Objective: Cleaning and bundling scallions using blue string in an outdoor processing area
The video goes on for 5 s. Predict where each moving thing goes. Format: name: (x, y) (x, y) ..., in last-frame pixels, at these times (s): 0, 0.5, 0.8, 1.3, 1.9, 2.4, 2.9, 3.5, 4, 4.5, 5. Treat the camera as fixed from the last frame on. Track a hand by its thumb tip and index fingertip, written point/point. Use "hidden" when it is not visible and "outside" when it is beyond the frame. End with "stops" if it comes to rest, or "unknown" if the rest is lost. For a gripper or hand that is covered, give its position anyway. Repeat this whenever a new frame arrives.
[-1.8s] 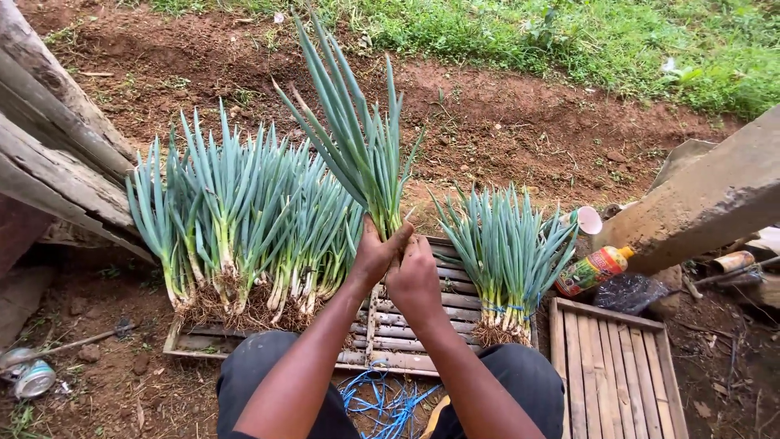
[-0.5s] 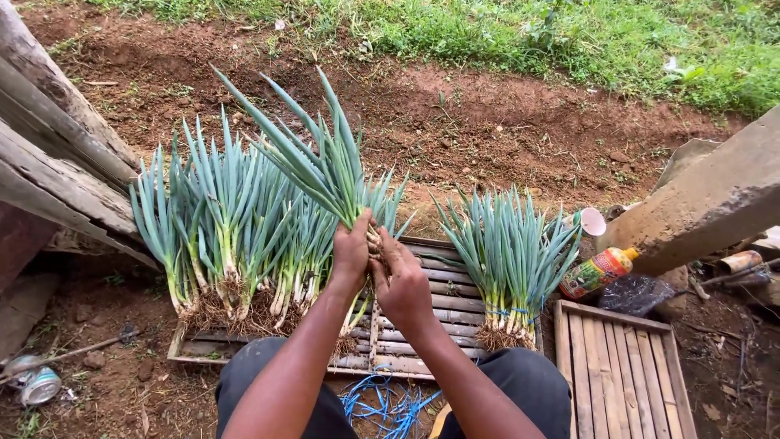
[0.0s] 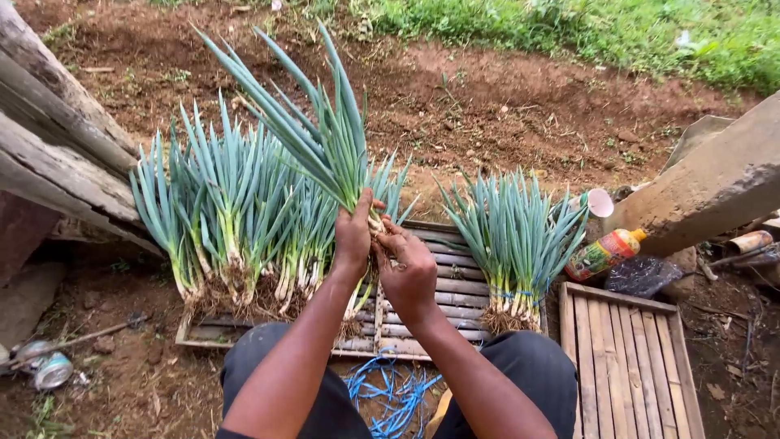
bunch of scallions: (346, 177) (345, 175) (339, 186) (351, 184) (346, 184) (339, 194) (329, 201) (312, 193) (317, 187) (303, 194) (302, 191)
piece of blue string: hidden hidden hidden hidden hidden hidden hidden (380, 362) (383, 280) (377, 308) (376, 334)
left hand: (368, 191)/(376, 203) (374, 199)/(373, 198) (367, 203)/(368, 211) (375, 202)/(379, 202) (375, 202)/(371, 209) (364, 209)/(372, 220) (351, 208)/(362, 217) (334, 202)/(346, 207) (340, 204)/(343, 210) (325, 207)/(336, 216) (322, 199)/(330, 212)
right hand: (370, 242)/(376, 239) (367, 252)/(371, 253) (372, 260)/(371, 265) (374, 234)/(382, 220) (364, 257)/(363, 246) (354, 248)/(368, 231) (402, 265)/(397, 264) (387, 343)/(383, 346) (390, 273)/(387, 275) (390, 297)/(385, 302) (363, 365)/(369, 365)

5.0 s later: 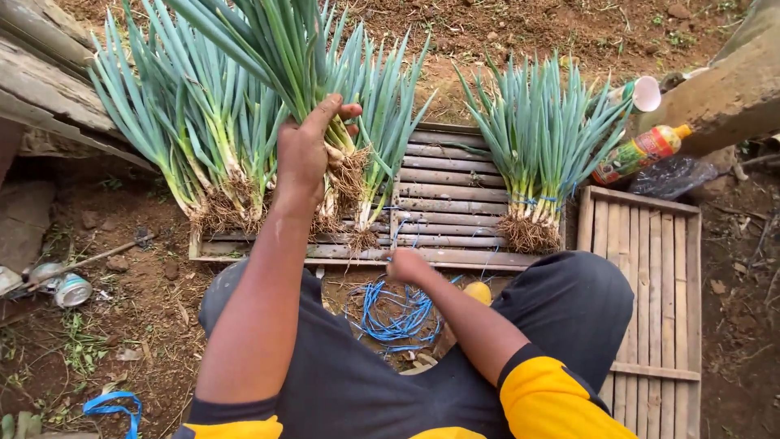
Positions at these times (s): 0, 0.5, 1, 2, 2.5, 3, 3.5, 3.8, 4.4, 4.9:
bunch of scallions: (308, 83) (307, 75) (329, 70) (379, 82) (376, 83) (364, 85) (371, 86) (366, 82) (381, 88) (313, 66)
piece of blue string: (394, 244) (401, 216) (405, 187) (423, 113) (411, 136) (401, 149) (404, 146) (405, 137) (415, 134) (395, 116)
left hand: (334, 93)/(345, 110) (334, 90)/(347, 110) (359, 91)/(366, 123) (397, 122)/(389, 137) (409, 117)/(402, 134) (401, 123)/(393, 138) (404, 127)/(398, 137) (401, 122)/(398, 133) (414, 129)/(407, 141) (356, 97)/(353, 113)
right hand: (383, 273)/(389, 272) (412, 221)/(410, 211) (412, 189)/(411, 190) (441, 127)/(442, 123) (412, 144)/(418, 138) (400, 158)/(399, 134) (405, 155)/(410, 148) (416, 140)/(417, 140) (421, 128)/(416, 121) (600, 68)/(589, 80)

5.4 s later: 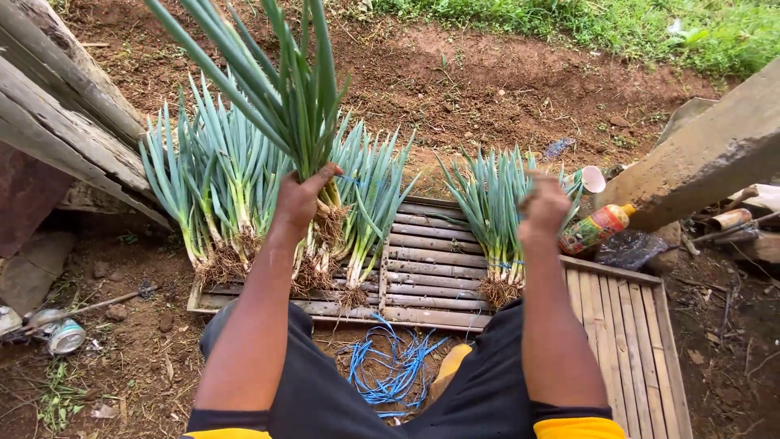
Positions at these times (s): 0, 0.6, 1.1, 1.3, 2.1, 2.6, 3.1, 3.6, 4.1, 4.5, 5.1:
bunch of scallions: (311, 144) (344, 166) (318, 156) (313, 155) (368, 163) (399, 173) (399, 175) (394, 171) (398, 172) (333, 158) (329, 163)
piece of blue string: (361, 182) (368, 226) (380, 219) (384, 216) (402, 205) (415, 215) (414, 215) (436, 257) (418, 251) (376, 199) (371, 189)
left hand: (334, 162)/(335, 172) (373, 197)/(365, 208) (347, 175)/(346, 182) (338, 171)/(343, 181) (400, 192)/(382, 201) (421, 206)/(421, 204) (414, 208)/(415, 209) (408, 204)/(405, 202) (405, 200)/(395, 213) (357, 164)/(375, 181) (344, 158)/(374, 169)
right hand: (542, 169)/(530, 177) (374, 234)/(379, 235) (358, 367)/(360, 359) (364, 330)/(364, 337) (409, 217)/(408, 212) (410, 227)/(411, 226) (398, 211)/(402, 225) (408, 223)/(399, 215) (403, 219)/(398, 218) (382, 241)/(373, 219) (388, 237)/(382, 235)

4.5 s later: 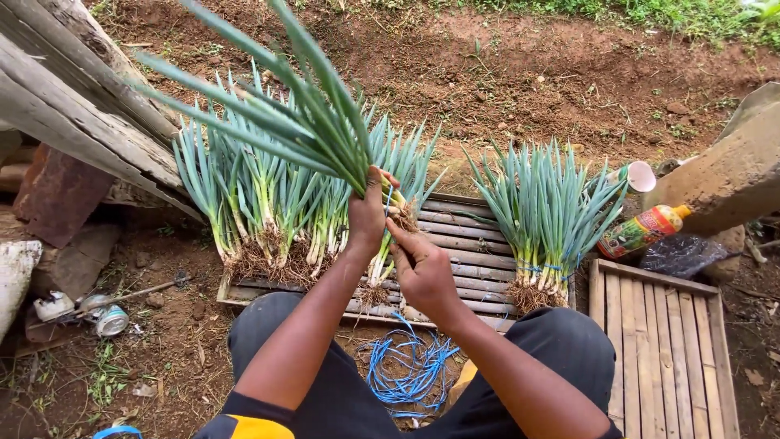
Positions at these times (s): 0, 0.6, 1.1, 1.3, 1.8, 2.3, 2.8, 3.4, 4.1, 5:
bunch of scallions: (347, 159) (340, 165) (382, 161) (384, 162) (403, 176) (398, 175) (401, 176) (407, 180) (426, 189) (402, 209)
piece of blue string: (390, 201) (385, 191) (407, 214) (411, 216) (419, 228) (410, 231) (428, 221) (413, 202) (412, 199) (409, 215)
left hand: (371, 165)/(391, 182) (355, 160)/(388, 171) (408, 177)/(414, 202) (421, 178)/(407, 202) (435, 197)/(398, 207) (430, 199)/(395, 213) (434, 202)/(401, 214) (418, 214)/(402, 214) (405, 223)/(402, 186) (401, 226)/(407, 224)
right hand: (395, 246)/(386, 223) (404, 239)/(398, 237) (412, 216)/(415, 210) (422, 209)/(422, 206) (440, 217)/(431, 214) (411, 230)/(407, 222) (432, 206)/(426, 201) (412, 212)/(407, 209) (414, 212)/(408, 210) (409, 222)/(410, 222)

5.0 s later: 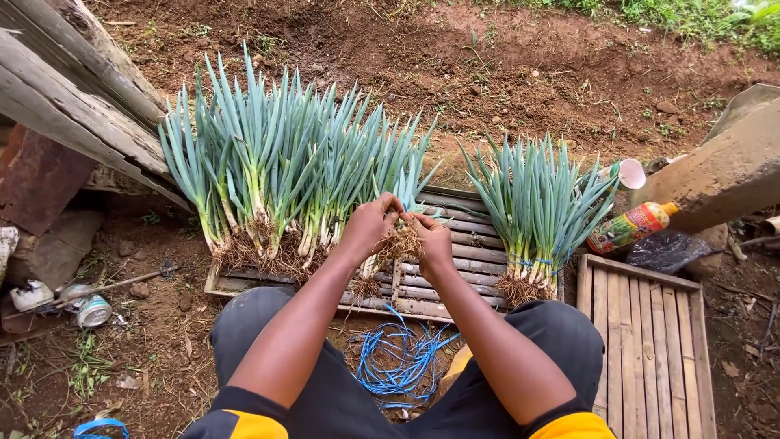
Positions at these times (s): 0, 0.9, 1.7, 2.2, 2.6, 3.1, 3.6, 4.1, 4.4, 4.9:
bunch of scallions: (397, 201) (423, 174) (411, 184) (410, 182) (421, 168) (412, 163) (402, 159) (387, 164) (372, 159) (386, 163)
piece of blue string: (405, 207) (410, 192) (406, 210) (402, 199) (409, 193) (414, 192) (406, 191) (395, 197) (395, 199) (401, 194)
left hand: (396, 219)/(403, 216) (403, 199)/(407, 196) (402, 212)/(408, 206) (403, 200)/(404, 208) (395, 201)/(401, 187) (403, 199)/(408, 183) (408, 199)/(405, 181) (398, 182)/(394, 181) (398, 180)/(391, 177) (398, 192)/(397, 192)
right hand: (405, 214)/(405, 215) (410, 203)/(410, 196) (400, 216)/(398, 214) (406, 207)/(406, 205) (411, 202)/(411, 202) (414, 202)/(415, 200) (412, 200)/(411, 195) (402, 206)/(400, 205) stops

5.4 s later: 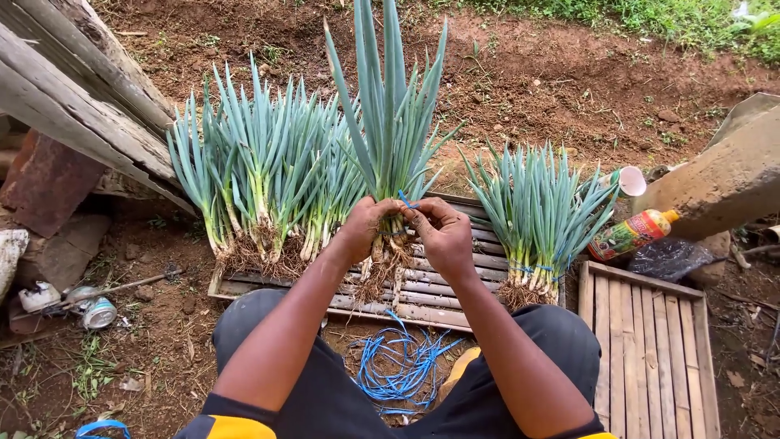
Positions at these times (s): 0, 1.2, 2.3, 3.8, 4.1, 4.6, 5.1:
piece of blue string: (405, 200) (412, 206) (416, 213) (385, 235) stops
left hand: (396, 204)/(393, 202) (421, 207)/(405, 193) (422, 220)/(411, 197) (414, 208)/(402, 213) (418, 207)/(402, 209) (405, 212)/(385, 211) (411, 208)/(395, 211)
right hand: (405, 211)/(405, 214) (422, 210)/(415, 216) (421, 207)/(422, 208) (411, 214)/(408, 224) (412, 211)/(405, 217) (412, 217)/(414, 208) (409, 213)/(419, 212)

